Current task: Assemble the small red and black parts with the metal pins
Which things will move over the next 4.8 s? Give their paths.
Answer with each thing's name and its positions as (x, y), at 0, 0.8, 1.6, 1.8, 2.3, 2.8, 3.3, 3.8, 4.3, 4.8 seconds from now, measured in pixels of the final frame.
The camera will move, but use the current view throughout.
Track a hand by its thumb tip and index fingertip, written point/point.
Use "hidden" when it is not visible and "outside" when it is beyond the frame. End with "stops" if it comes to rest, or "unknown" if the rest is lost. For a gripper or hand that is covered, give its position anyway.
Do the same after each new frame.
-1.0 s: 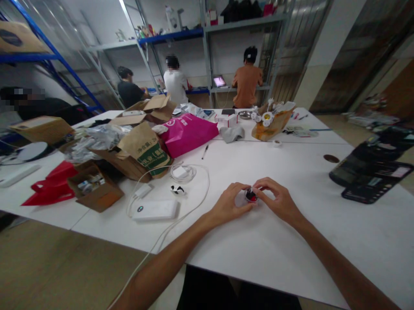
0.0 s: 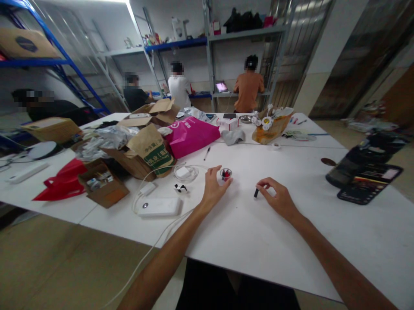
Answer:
small black plastic part: (256, 193) (246, 194) (249, 192) (248, 192) (246, 193) (248, 190) (247, 190) (240, 179) (243, 188) (233, 191)
small metal pin: hidden hidden hidden hidden hidden hidden (253, 191) (266, 179) (270, 191) hidden
left hand: (232, 179)/(225, 168) (247, 199)/(251, 195) (246, 193)/(249, 193) (244, 191)/(246, 197) (243, 185)/(244, 200) (247, 192)/(248, 192) (245, 187)/(243, 198) (241, 181)/(239, 181) (246, 193)/(243, 190) (237, 196)/(239, 192)
right hand: (258, 187)/(259, 187) (251, 193)/(253, 192) (253, 190)/(257, 201) (254, 193)/(254, 199) (253, 194)/(251, 196) (254, 189)/(252, 195) (253, 193)/(254, 190) (266, 180)/(267, 178) (271, 194)/(270, 193) (271, 194)/(271, 193)

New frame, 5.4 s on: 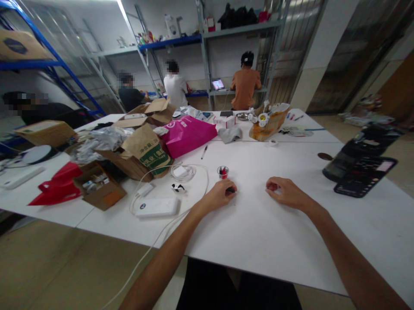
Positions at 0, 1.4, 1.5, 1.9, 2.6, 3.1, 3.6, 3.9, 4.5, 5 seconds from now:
left hand: (234, 195)/(237, 194) (246, 205)/(239, 198) (246, 205)/(236, 195) (244, 200)/(234, 196) (236, 197)/(234, 198) (234, 187)/(235, 188) (225, 170)/(225, 168) (228, 171)/(227, 176) (228, 170)/(227, 171) (232, 177)/(228, 176)

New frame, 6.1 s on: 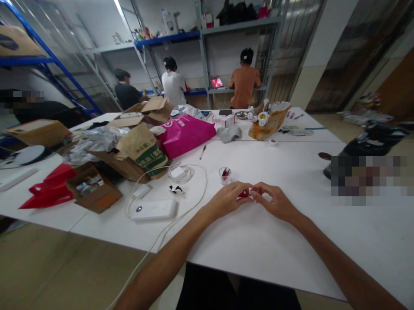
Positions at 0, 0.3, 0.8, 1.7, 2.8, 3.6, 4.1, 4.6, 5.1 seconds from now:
small red plastic part: (243, 195) (245, 196) (250, 190) (248, 192) (247, 188) (248, 190) (248, 190) (248, 189) (240, 175)
small metal pin: hidden hidden hidden hidden hidden hidden hidden (253, 188) (274, 176)
left hand: (253, 202)/(253, 190) (252, 200)/(249, 196) (248, 194)/(251, 192) (247, 189)/(246, 199) (250, 191)/(249, 189) (248, 184)/(248, 199) (249, 185)/(248, 199) (251, 188)/(249, 197) (242, 178)/(241, 181)
right hand: (252, 194)/(251, 195) (250, 195)/(253, 201) (255, 190)/(256, 196) (255, 193)/(254, 197) (252, 191)/(252, 189) (255, 192)/(254, 189) (254, 191)/(257, 189) (255, 190)/(254, 187) (274, 173)/(277, 169)

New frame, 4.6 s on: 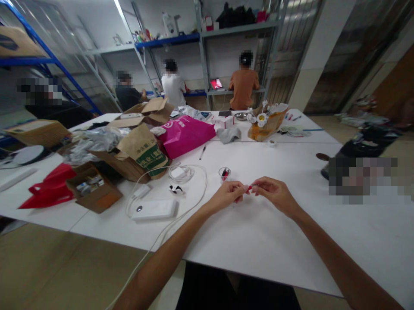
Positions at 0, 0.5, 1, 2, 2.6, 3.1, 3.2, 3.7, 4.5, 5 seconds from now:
small red plastic part: (247, 189) (240, 174) (237, 194) (231, 195) stops
small metal pin: (252, 187) (273, 175) (277, 187) stops
left hand: (250, 187)/(249, 196) (242, 177)/(241, 181) (238, 198)/(241, 196) (232, 196)/(235, 191) (234, 193)/(234, 193) (215, 163)/(217, 169) (216, 162)/(217, 169) (226, 173)/(225, 173) (228, 177)/(229, 176) (228, 176)/(226, 176)
right hand: (254, 189)/(253, 187) (273, 172)/(276, 169) (279, 188)/(278, 187) (278, 191)/(276, 191) (279, 177)/(281, 179) (287, 166)/(286, 171) (286, 166)/(285, 171) (281, 169)/(280, 173) stops

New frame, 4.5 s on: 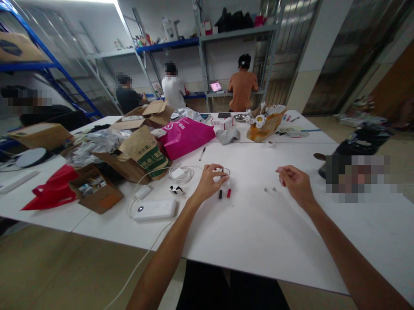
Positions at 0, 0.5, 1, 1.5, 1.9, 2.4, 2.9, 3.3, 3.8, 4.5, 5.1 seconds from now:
small red plastic part: hidden (224, 174) (219, 172) (240, 179) (247, 193) (249, 190) (248, 187) (248, 186) (246, 186) (234, 171) (235, 188)
small metal pin: hidden hidden hidden hidden hidden hidden hidden hidden hidden (271, 168) (279, 187)
left hand: (227, 177)/(228, 176) (227, 176)/(225, 176) (220, 166)/(220, 168) (239, 184)/(245, 182) (249, 197)/(249, 195) (249, 193)/(249, 195) (246, 186)/(245, 196) (246, 188)/(245, 191) (245, 186)/(246, 190) (234, 172)/(233, 173) (242, 201)/(241, 200)
right hand: (278, 169)/(277, 173) (277, 170)/(276, 174) (275, 171)/(275, 175) (259, 183)/(260, 189) (250, 189)/(258, 203) (253, 186)/(257, 199) (250, 190)/(248, 187) (251, 188)/(250, 190) (250, 189)/(249, 187) (272, 171)/(275, 168) (280, 187)/(281, 188)

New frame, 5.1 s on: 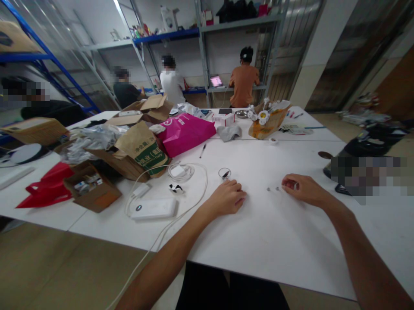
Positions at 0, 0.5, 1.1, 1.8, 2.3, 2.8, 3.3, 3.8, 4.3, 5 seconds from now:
small red plastic part: (237, 188) (238, 200) (236, 198) (234, 195) stops
left hand: (244, 201)/(243, 200) (240, 203)/(237, 204) (237, 198)/(235, 202) (236, 179)/(235, 182) (222, 170)/(224, 168) (228, 173)/(229, 173) (232, 179)/(230, 176) (230, 180)/(230, 176) (229, 179)/(229, 178) (229, 178)/(230, 174)
right hand: (283, 187)/(284, 187) (280, 191)/(278, 190) (277, 192)/(276, 192) (284, 172)/(287, 175) (284, 172)/(286, 175) stops

